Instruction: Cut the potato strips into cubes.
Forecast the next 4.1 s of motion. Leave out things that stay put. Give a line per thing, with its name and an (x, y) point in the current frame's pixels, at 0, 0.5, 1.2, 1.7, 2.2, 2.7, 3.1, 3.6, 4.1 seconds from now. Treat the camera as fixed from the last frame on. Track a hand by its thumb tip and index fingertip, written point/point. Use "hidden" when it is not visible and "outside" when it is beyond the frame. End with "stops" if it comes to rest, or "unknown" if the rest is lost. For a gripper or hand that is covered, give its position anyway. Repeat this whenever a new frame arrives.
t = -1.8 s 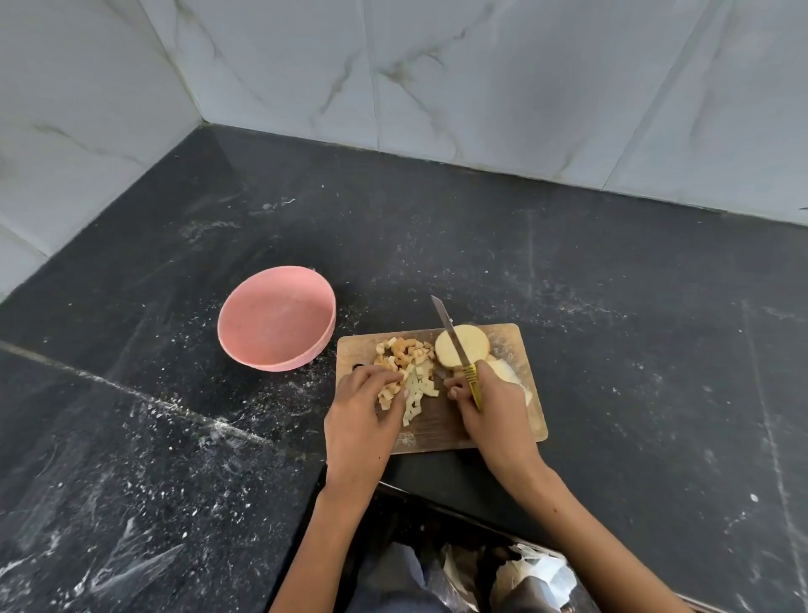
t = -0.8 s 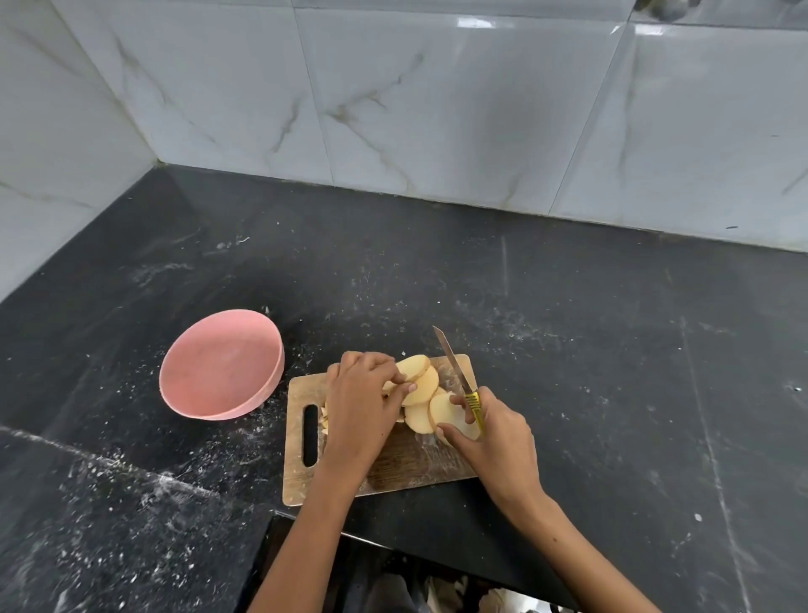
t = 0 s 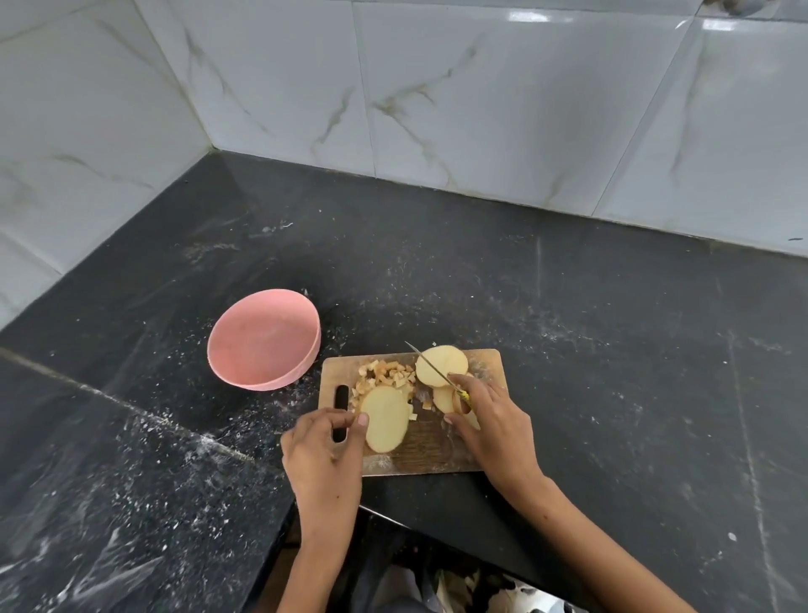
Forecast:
small knife with yellow handle: (446, 378) (460, 408) (470, 429) (466, 444) (479, 456) (472, 450) (458, 443) (507, 471) (449, 439)
round potato slice: (384, 418) (429, 458) (429, 451) stops
left hand: (364, 417)/(360, 422) (404, 451)/(402, 465) (446, 490)/(437, 460) (444, 484)/(427, 454) (443, 488)/(430, 458) (447, 480)/(433, 448) (446, 482)/(437, 456) stops
right hand: (447, 422)/(453, 382) (451, 452)/(469, 445) (480, 444)/(487, 458) (480, 457)/(490, 471) (499, 478)/(504, 479) (479, 462)/(494, 486) (486, 468)/(481, 468) (512, 486)/(531, 504) (462, 455)/(468, 467)

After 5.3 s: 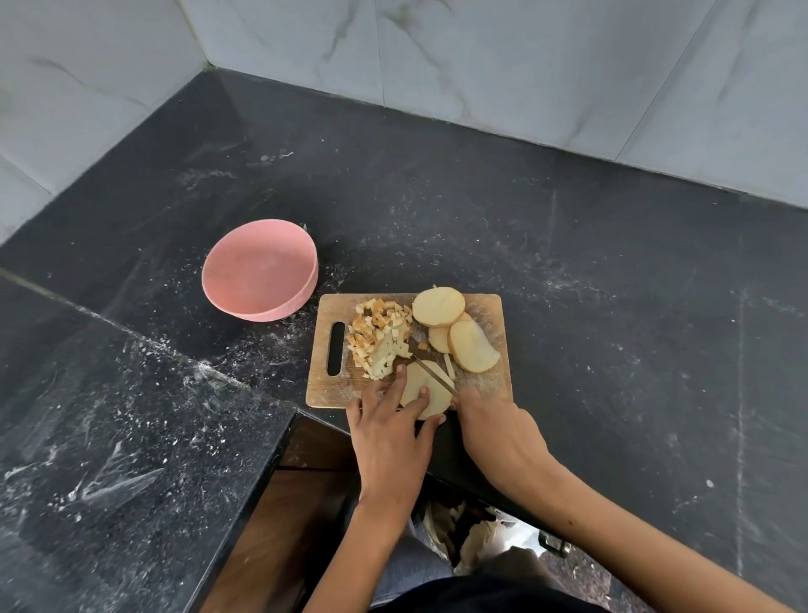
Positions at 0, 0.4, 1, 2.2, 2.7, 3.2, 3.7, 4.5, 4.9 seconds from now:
small knife with yellow handle: (442, 382) (442, 384) (491, 427) (460, 407) (491, 434) (442, 391) (456, 405) (448, 399) (435, 395)
left hand: (437, 428)/(427, 403) (436, 426)/(426, 401) (436, 422)/(426, 399) (439, 418)/(425, 396) (432, 412)/(424, 400) (430, 419)/(423, 405) (431, 412)/(426, 408) (423, 418)/(421, 410) (425, 412)/(423, 410)
right hand: (464, 403)/(463, 405) (463, 406)/(460, 402) (504, 447)/(524, 459) (484, 433)/(484, 429) (502, 449)/(522, 469) (452, 404)/(463, 419) (472, 422)/(478, 424) (458, 411)/(471, 428) (457, 416)/(458, 418)

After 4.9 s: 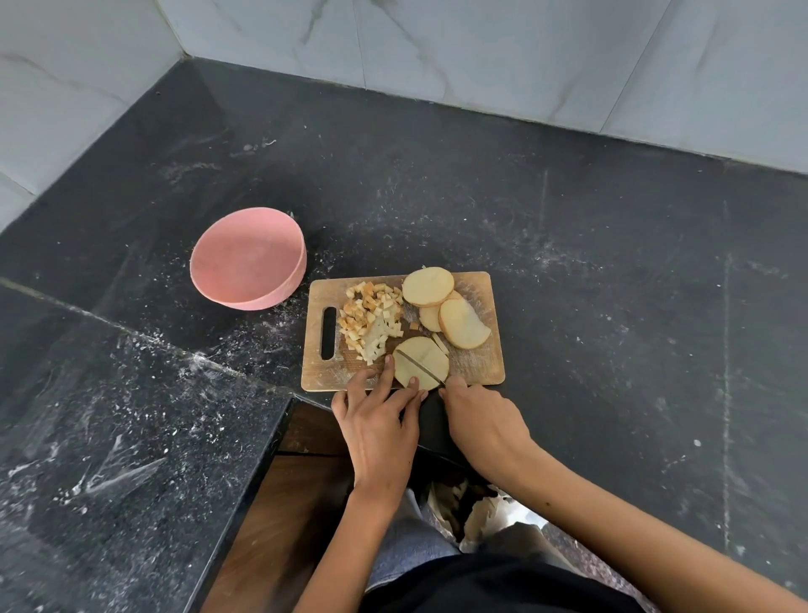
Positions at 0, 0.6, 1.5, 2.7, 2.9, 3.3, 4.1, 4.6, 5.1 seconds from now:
small knife with yellow handle: (428, 373) (420, 364) (488, 415) (452, 394) (460, 403) (465, 410) (423, 370) (450, 398) (457, 389)
right hand: (451, 392)/(451, 394) (437, 380)/(443, 385) (498, 429)/(520, 445) (460, 408)/(478, 423) (471, 417)/(486, 430) (477, 423)/(493, 436) (434, 384)/(448, 400) (458, 413)/(477, 429) (465, 403)/(486, 428)

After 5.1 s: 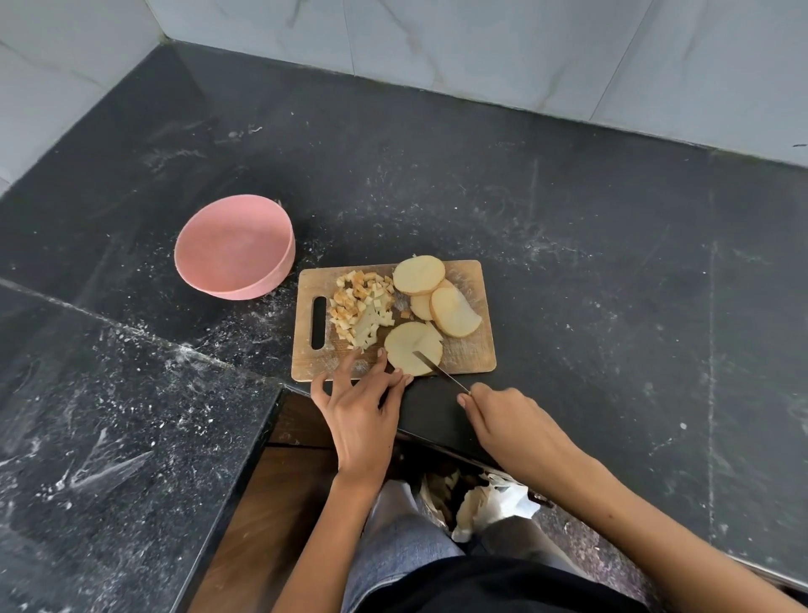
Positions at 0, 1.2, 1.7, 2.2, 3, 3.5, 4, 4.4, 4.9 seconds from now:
small knife with yellow handle: (448, 375) (444, 393) (451, 402) (420, 376) (419, 371) (442, 391) (470, 396) (491, 375) (491, 376)
left hand: (402, 374)/(397, 379) (398, 373)/(396, 380) (398, 373)/(396, 380) (401, 376)/(398, 378) (404, 372)/(401, 375) (406, 373)/(404, 375) (402, 373)/(396, 367) (398, 370)/(423, 331) (406, 370)/(446, 331)
right hand: (456, 389)/(477, 414) (459, 410)/(471, 417) (463, 414)/(479, 427) (428, 385)/(447, 407) (432, 380)/(444, 385) (457, 398)/(470, 406) (479, 406)/(503, 425) (501, 388)/(519, 420) (500, 390)/(518, 421)

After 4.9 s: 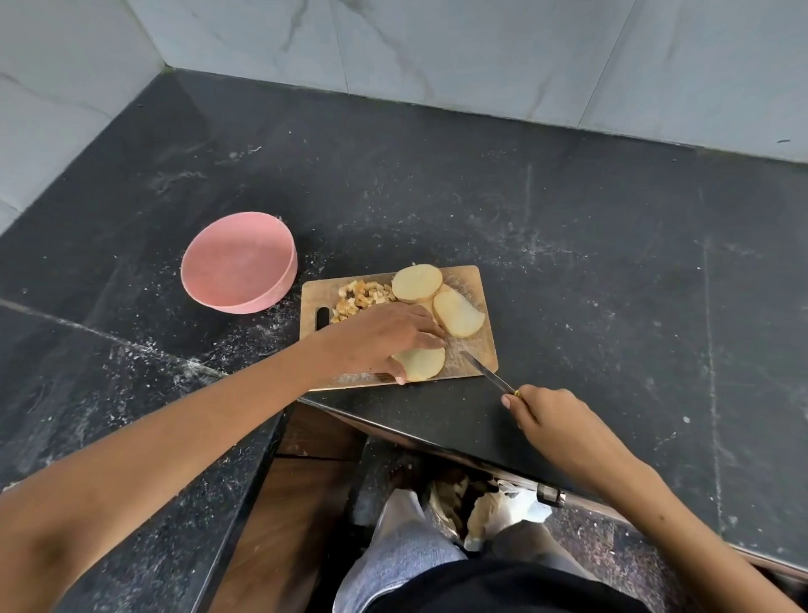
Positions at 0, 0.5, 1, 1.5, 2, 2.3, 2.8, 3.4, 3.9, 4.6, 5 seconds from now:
small knife with yellow handle: (494, 378) (485, 369) (468, 358) (448, 310) (452, 307) (458, 307) (458, 307) (459, 309) (459, 311) (463, 312) (436, 328)
left hand: (410, 376)/(447, 336) (412, 380)/(437, 343) (425, 376)/(430, 334) (434, 375)/(417, 332) (435, 374)/(417, 312) (436, 373)/(422, 313) (427, 361)/(416, 325) (397, 345)/(411, 337) (403, 340)/(415, 330) (420, 357)/(420, 341) (411, 376)/(406, 373)
right hand: (503, 391)/(522, 421) (498, 384)/(516, 414) (475, 372)/(492, 398) (442, 346)/(463, 342) (439, 344)/(456, 344) (442, 351)/(459, 350) (441, 352)/(459, 351) (442, 351)/(461, 351) (441, 352)/(458, 351) (448, 351)/(466, 352) (434, 364)/(451, 356)

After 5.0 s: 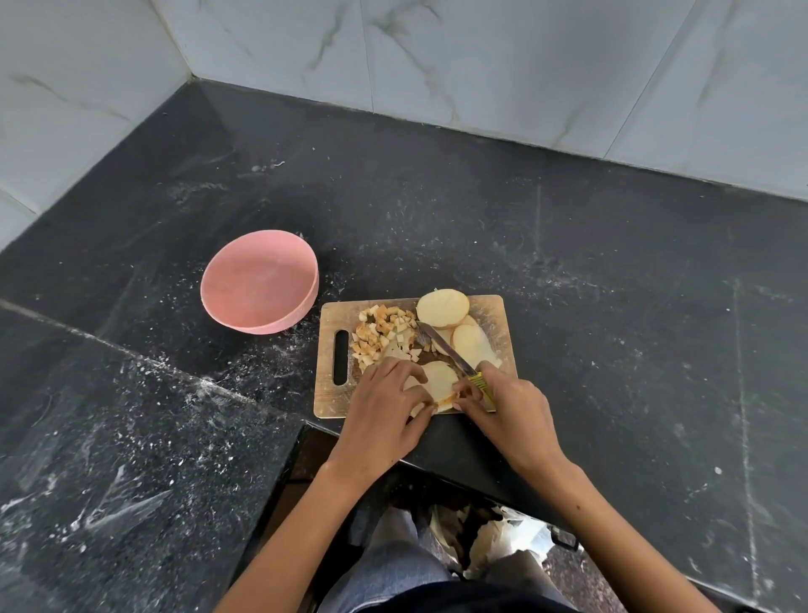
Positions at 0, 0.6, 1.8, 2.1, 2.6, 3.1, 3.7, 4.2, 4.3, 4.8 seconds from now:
small knife with yellow handle: (460, 360) (461, 365) (439, 382) (443, 382) (454, 376) (479, 363) (474, 367) (472, 370) (473, 371) (468, 377)
left hand: (431, 409)/(426, 405) (437, 416)/(430, 422) (430, 432)/(419, 422) (421, 434)/(420, 433) (432, 406)/(429, 408) (439, 416)/(427, 380) (452, 396)/(442, 352) (453, 398)/(437, 346) (450, 392)/(434, 346) (445, 395)/(430, 367)
right hand: (457, 398)/(475, 391) (459, 405)/(471, 401) (441, 404)/(464, 408) (443, 407)/(471, 411) (448, 408)/(475, 409) (460, 396)/(484, 395) (483, 383)/(496, 413) (481, 389)/(497, 419) (480, 391)/(496, 419) (477, 395)/(492, 426)

